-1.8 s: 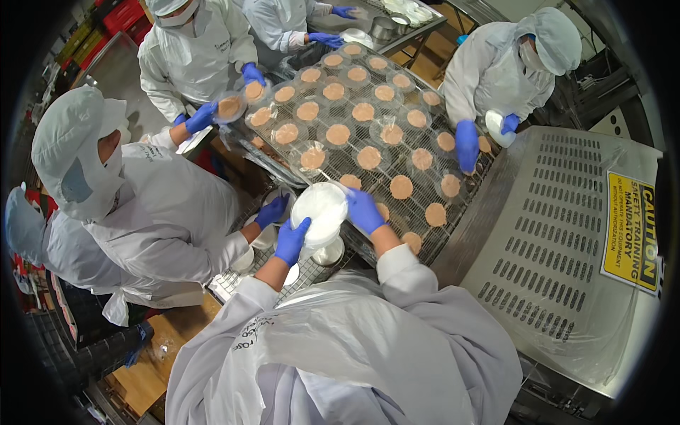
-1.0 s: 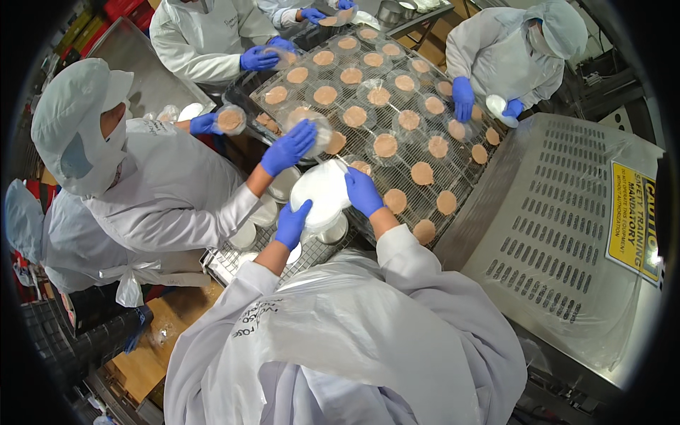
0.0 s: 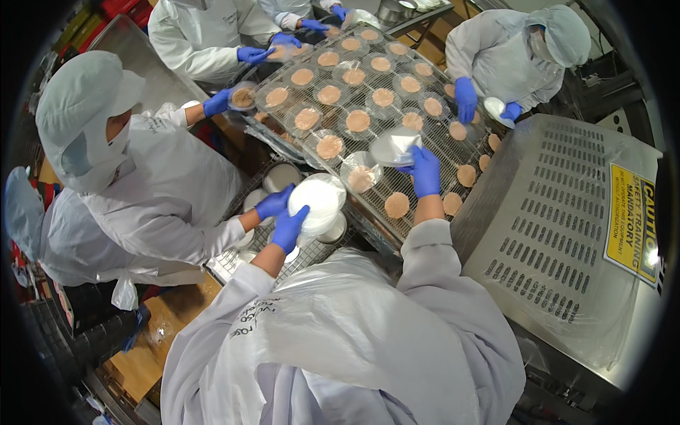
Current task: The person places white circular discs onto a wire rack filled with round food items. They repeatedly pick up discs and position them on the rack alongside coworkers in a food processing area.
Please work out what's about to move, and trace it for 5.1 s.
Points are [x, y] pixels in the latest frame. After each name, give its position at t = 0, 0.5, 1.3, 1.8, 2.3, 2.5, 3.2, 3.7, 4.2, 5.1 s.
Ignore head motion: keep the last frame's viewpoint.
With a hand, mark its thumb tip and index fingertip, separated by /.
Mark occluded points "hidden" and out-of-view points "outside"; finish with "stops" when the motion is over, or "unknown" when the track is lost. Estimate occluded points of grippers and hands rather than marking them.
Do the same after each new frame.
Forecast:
stack of white round sheets: [316, 204] [322, 177] [296, 188] [311, 183] [304, 188] [305, 185] [302, 193] [310, 198] [308, 185] [342, 183]
translucent round sheet: hidden hidden hidden hidden hidden hidden [312, 171] [392, 189] [395, 165] [395, 165]
left hand: [308, 207]/[306, 203] [310, 185]/[310, 177] [285, 200]/[284, 191] [301, 185]/[301, 184] [301, 194]/[298, 191] [302, 191]/[300, 187] [297, 196]/[296, 194] [306, 206]/[305, 199] [297, 190]/[296, 187] [332, 189]/[330, 185]
right hand: [410, 150]/[404, 149] [384, 135]/[385, 129] [387, 155]/[389, 142] [335, 172]/[338, 170] [391, 155]/[393, 151] [443, 143]/[442, 139] [325, 174]/[329, 169] [383, 202]/[381, 191] [414, 133]/[414, 133] [412, 121]/[411, 106]

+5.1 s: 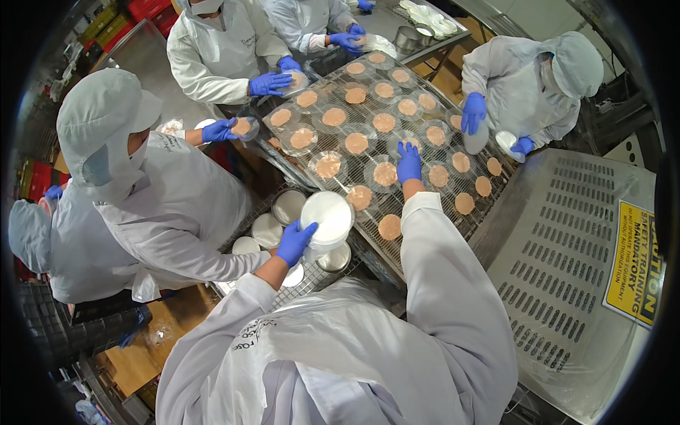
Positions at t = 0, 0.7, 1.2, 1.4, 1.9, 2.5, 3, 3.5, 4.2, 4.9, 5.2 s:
stack of white round sheets: [326, 220] [327, 211] [333, 214] [341, 211] [331, 223] [336, 233] [317, 239] [316, 242] [322, 247] [376, 236] [382, 232]
left hand: [316, 225]/[316, 221] [318, 216]/[317, 214] [324, 221]/[322, 214] [331, 214]/[331, 209] [322, 224]/[321, 219] [322, 237]/[321, 230] [307, 243]/[306, 237] [306, 248]/[307, 241] [313, 248]/[311, 245] [368, 243]/[359, 238] [376, 241]/[368, 236]
right hand: [400, 158]/[399, 143] [395, 182]/[391, 184] [403, 203]/[403, 199] [357, 196]/[361, 193] [450, 184]/[453, 178] [371, 214]/[362, 208] [356, 215]/[354, 211] [376, 247]/[375, 236] [395, 185]/[396, 176] [392, 212]/[390, 209] [414, 193]/[412, 193]

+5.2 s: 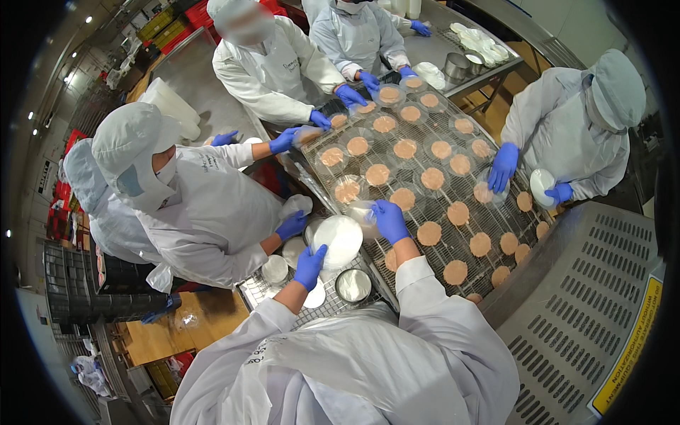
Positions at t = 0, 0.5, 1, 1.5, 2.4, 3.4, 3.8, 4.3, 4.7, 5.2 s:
stack of white round sheets: [337, 241] [336, 235] [316, 229] [294, 232] [301, 241] [308, 252] [302, 238] [309, 218] [281, 248] [282, 248]
left hand: [325, 247]/[325, 244] [322, 242]/[323, 237] [300, 233]/[302, 227] [281, 235]/[285, 231] [288, 246]/[291, 241] [297, 259]/[299, 255] [287, 244]/[291, 240] [297, 225]/[300, 218] [270, 251]/[274, 245] [271, 253]/[275, 247]
right hand: [373, 205]/[373, 206] [451, 173]/[452, 170] [336, 201]/[340, 200] [392, 197]/[394, 189] [374, 192]/[377, 189] [466, 186]/[469, 174] [349, 175]/[346, 169] [318, 211]/[330, 205] [414, 195]/[419, 186] [407, 227]/[408, 219]

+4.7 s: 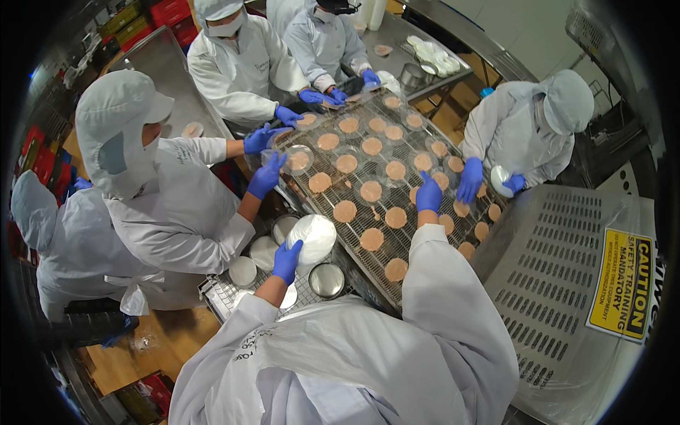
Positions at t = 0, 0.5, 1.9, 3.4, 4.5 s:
stack of white round sheets: [311, 238] [304, 240] [304, 219] [311, 214] [325, 205]
left hand: [303, 241]/[301, 237] [295, 245]/[294, 240] [295, 222]/[294, 220] [303, 214]/[302, 213] [314, 208]/[311, 206]
right hand: [420, 190]/[422, 183] [409, 217]/[409, 211] [376, 173]/[375, 170] [387, 135]/[388, 131] [371, 168]/[374, 166]

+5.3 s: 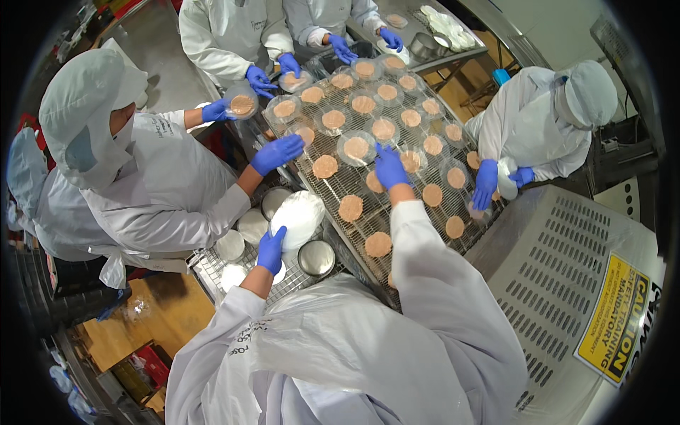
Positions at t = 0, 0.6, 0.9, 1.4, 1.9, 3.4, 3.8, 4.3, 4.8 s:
stack of white round sheets: [297, 220] [314, 224] [310, 227] [271, 249] [268, 259] [267, 268] [269, 270] [261, 265] [313, 247]
left hand: [284, 228]/[284, 222] [299, 233]/[297, 226] [296, 234]/[293, 224] [262, 256]/[261, 246] [260, 268]/[261, 258] [253, 277]/[256, 270] [255, 278]/[257, 274] [244, 268]/[248, 262] [298, 257]/[297, 251]
right hand: [376, 159]/[378, 145] [392, 146]/[390, 137] [424, 178]/[425, 166] [332, 220]/[333, 216] [361, 246]/[360, 233] [315, 262]/[315, 252] [339, 259]/[343, 248] [297, 238]/[300, 234] [423, 206]/[430, 194]

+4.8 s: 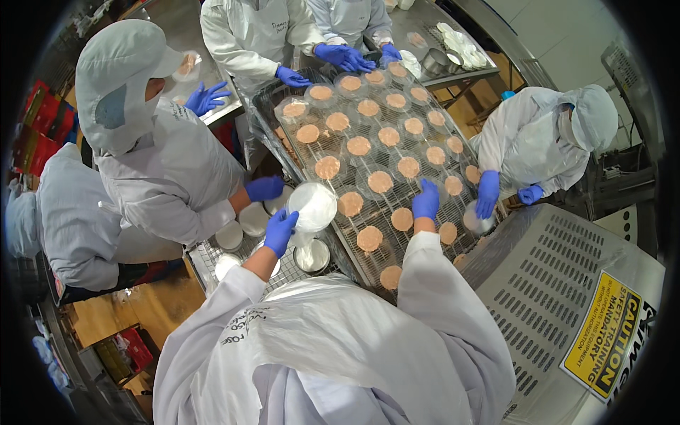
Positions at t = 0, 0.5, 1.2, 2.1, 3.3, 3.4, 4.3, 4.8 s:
stack of white round sheets: [311, 207] [301, 215] [259, 227] [273, 226] [292, 212] [302, 206] [318, 190] [283, 219]
left hand: [297, 214]/[297, 210] [283, 221]/[285, 216] [247, 234]/[250, 233] [261, 235]/[263, 232] [280, 220]/[282, 218] [288, 214]/[289, 212] [305, 201]/[306, 202] [273, 224]/[275, 223]
right hand: [418, 191]/[425, 180] [370, 197]/[367, 195] [317, 196]/[320, 187] [396, 220]/[392, 209] [398, 186]/[397, 174] [379, 186]/[378, 172] [332, 194]/[337, 185] [365, 196]/[364, 193]

